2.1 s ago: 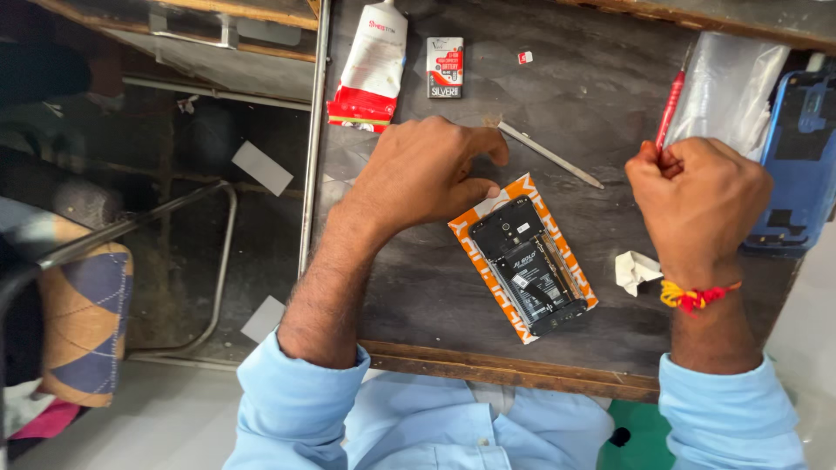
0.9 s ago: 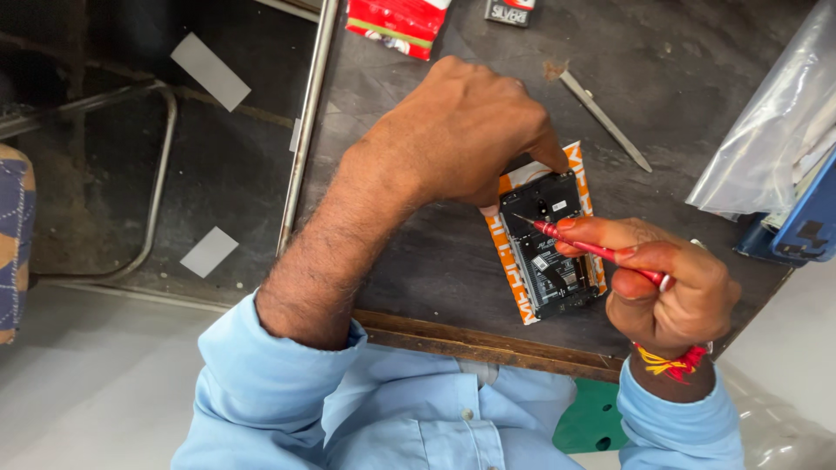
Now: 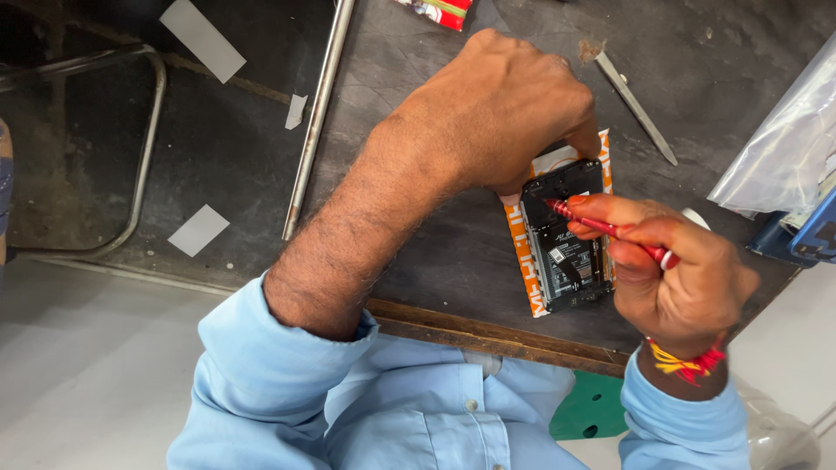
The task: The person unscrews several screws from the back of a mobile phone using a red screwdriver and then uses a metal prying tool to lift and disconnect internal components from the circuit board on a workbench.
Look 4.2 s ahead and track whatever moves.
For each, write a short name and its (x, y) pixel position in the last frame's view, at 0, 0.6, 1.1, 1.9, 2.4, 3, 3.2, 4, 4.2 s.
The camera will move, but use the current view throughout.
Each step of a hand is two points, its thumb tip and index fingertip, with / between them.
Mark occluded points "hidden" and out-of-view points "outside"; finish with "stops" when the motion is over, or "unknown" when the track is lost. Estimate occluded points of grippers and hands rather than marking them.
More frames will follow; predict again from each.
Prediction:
red screwdriver: (604, 227) (604, 214) (595, 212) (583, 209) (589, 212) (674, 211) (686, 214) (681, 190) (674, 190)
left hand: (515, 171)/(592, 144) (511, 188)/(601, 151) (510, 184)/(599, 155) (508, 183)/(597, 149) (510, 182)/(600, 151) (516, 177)/(600, 147) (517, 185)/(596, 151) (513, 197)/(595, 144) (512, 198)/(598, 146)
right hand: (612, 250)/(637, 220) (594, 220)/(636, 218) (579, 257)/(627, 228) (578, 227)/(608, 218) (583, 235)/(610, 222) (668, 215)/(685, 197) (690, 215)/(695, 198) (693, 194)/(691, 185) (686, 197)/(687, 182)

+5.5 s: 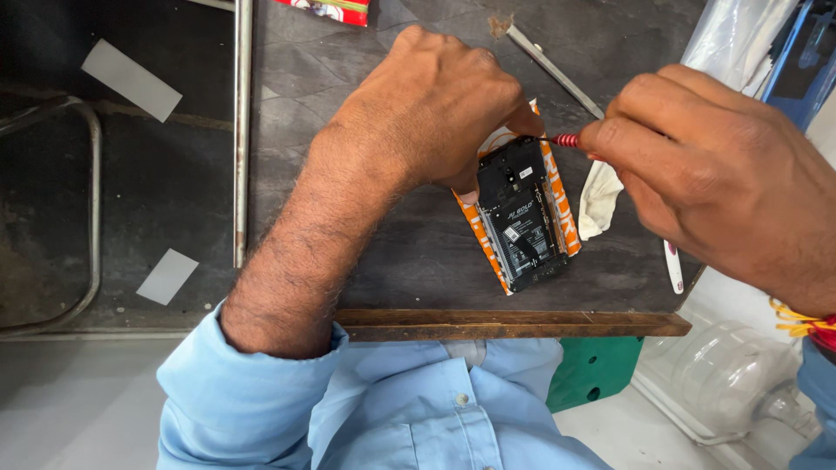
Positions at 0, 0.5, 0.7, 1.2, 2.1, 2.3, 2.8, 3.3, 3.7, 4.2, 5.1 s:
red screwdriver: (579, 141) (589, 142) (603, 139) (639, 156) (673, 192) (641, 184) (784, 296) (831, 330) (818, 307) (792, 199) (721, 183)
blue phone back cover: (803, 63) (803, 63) (803, 63) (803, 63) (803, 63) (803, 63) (805, 117) (716, 94) (662, 107) stops
metal prying tool: (556, 74) (556, 74) (556, 74) (556, 74) (556, 74) (556, 74) (556, 74) (556, 74) (556, 74) (558, 93) (548, 49)
left hand: (465, 187)/(526, 125) (465, 187)/(528, 126) (467, 185)/(529, 126) (466, 188)/(530, 130) (538, 125)/(535, 109) (566, 158)/(585, 112) (766, 166)/(826, 165) (670, 184)/(731, 175) (627, 154)/(694, 140) (531, 67)/(580, 80) (679, 179)/(693, 148)
right hand: (612, 172)/(587, 144) (601, 170)/(603, 135) (594, 161)/(620, 141) (630, 160)/(644, 140) (680, 201)/(681, 187) (652, 202)/(657, 187) (798, 306)/(792, 301) outside/(832, 343) outside/(832, 317) (816, 214)/(802, 200) (735, 192)/(737, 176)

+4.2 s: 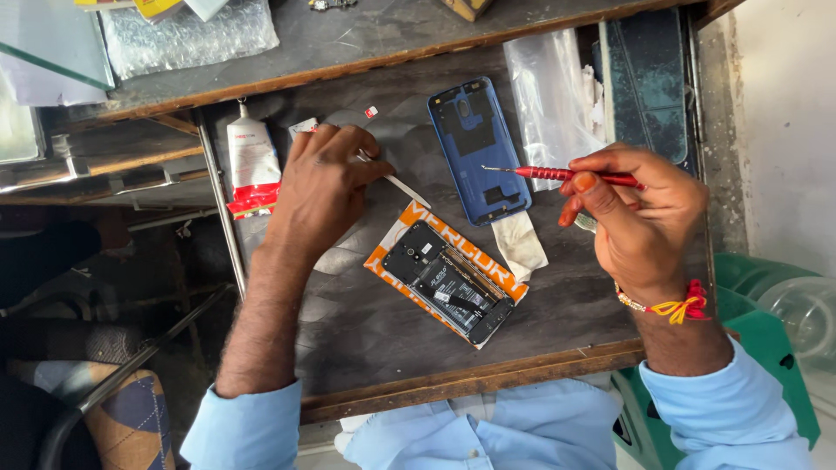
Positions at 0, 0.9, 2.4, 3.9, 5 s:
red screwdriver: (564, 174) (540, 181) (393, 252) (424, 221) (560, 144)
metal prying tool: (396, 181) (368, 173) stops
left hand: (357, 180)/(392, 171) (471, 199)/(473, 175) (373, 251)/(381, 240) (381, 260)/(382, 233) (394, 251)/(409, 200)
right hand: (585, 176)/(580, 169) (553, 183)/(552, 170) (397, 263)/(404, 236) (434, 229)/(453, 204) (597, 143)/(583, 135)

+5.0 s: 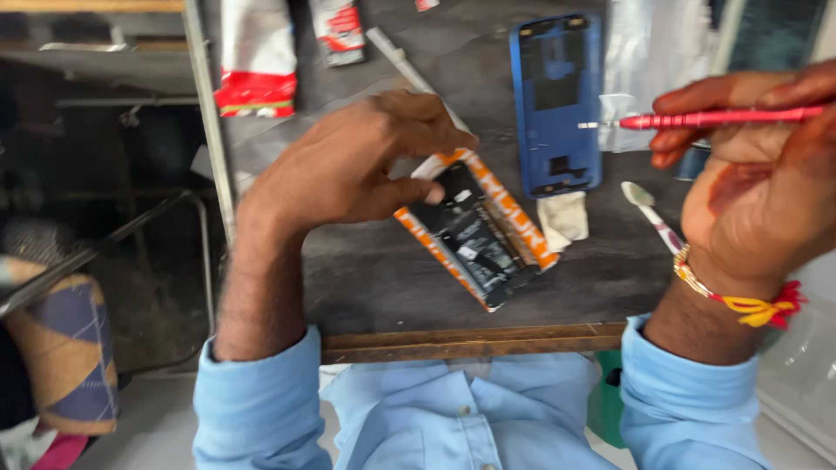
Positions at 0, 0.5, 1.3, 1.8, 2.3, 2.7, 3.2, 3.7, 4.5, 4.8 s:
red screwdriver: (712, 119) (479, 249) (454, 241) (463, 232) (445, 235) (439, 232) (447, 231) (458, 240) (436, 233) (424, 233)
left hand: (439, 200)/(478, 140) (424, 208)/(472, 172) (410, 211)/(471, 165) (415, 208)/(472, 160) (417, 206)/(471, 152) (416, 202)/(471, 152) (419, 196)/(467, 152) (418, 200)/(469, 156) (425, 202)/(475, 152) (424, 202)/(477, 149)
right hand: (792, 135)/(737, 114) (472, 266)/(481, 239) (448, 254)/(464, 225) (448, 243)/(475, 223) (490, 265)/(467, 242) (470, 244)/(442, 222) (466, 244)/(441, 232) (494, 272)/(443, 248) (459, 256)/(428, 236) (436, 258)/(432, 235)

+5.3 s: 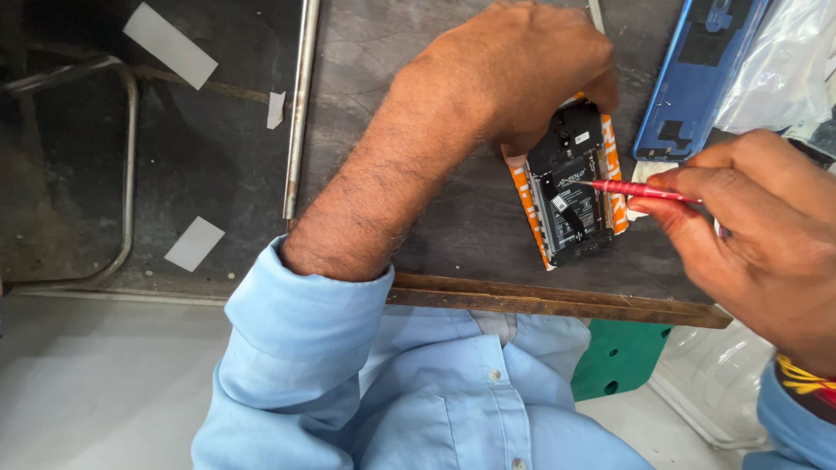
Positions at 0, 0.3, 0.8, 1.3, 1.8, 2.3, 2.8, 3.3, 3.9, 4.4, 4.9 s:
red screwdriver: (645, 191) (605, 198) (598, 192) (592, 194) (588, 190) (608, 193) (643, 182) (754, 209) (690, 219) (658, 182) (650, 173)
left hand: (510, 146)/(602, 104) (504, 150)/(606, 100) (505, 150)/(597, 108) (507, 146)/(605, 101) (511, 144)/(606, 102) (505, 148)/(604, 106) (533, 171)/(570, 140) (660, 132)/(661, 117) (575, 136)/(576, 106) (563, 129)/(571, 89) (562, 129)/(573, 87)
right hand: (642, 204)/(659, 182) (604, 213)/(627, 196) (603, 201)/(625, 187) (609, 201)/(615, 194) (602, 208)/(602, 192) (626, 215)/(633, 189) (645, 194)/(678, 171) (730, 212)/(764, 205) (682, 222)/(718, 212) (653, 186)/(677, 176) (650, 182)/(673, 167)

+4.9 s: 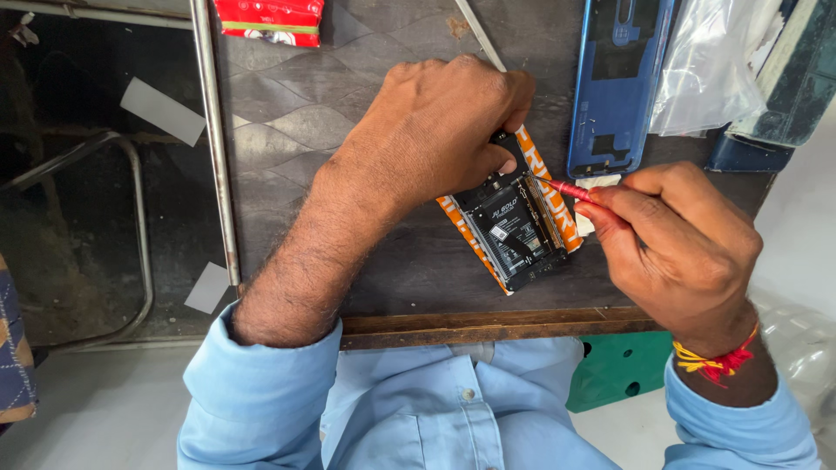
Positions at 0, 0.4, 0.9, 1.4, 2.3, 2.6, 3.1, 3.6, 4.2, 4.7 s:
red screwdriver: (585, 195) (571, 190) (559, 179) (562, 177) (570, 177) (583, 173) (587, 175) (637, 171) (719, 241) (592, 274)
left hand: (501, 157)/(500, 117) (503, 159)/(496, 116) (507, 158)/(498, 113) (508, 161)/(502, 115) (510, 159)/(500, 113) (512, 159)/(504, 112) (509, 157)/(502, 113) (580, 173)/(572, 158) (512, 114)/(524, 84) (438, 161)/(476, 127)
right hand: (590, 203)/(604, 188) (588, 204)/(586, 188) (605, 210)/(609, 202) (598, 203)/(601, 180) (601, 201)/(595, 171) (617, 199)/(587, 180) (624, 200)/(596, 173) (668, 203)/(660, 167) (717, 255)/(718, 238) (547, 284)/(572, 238)

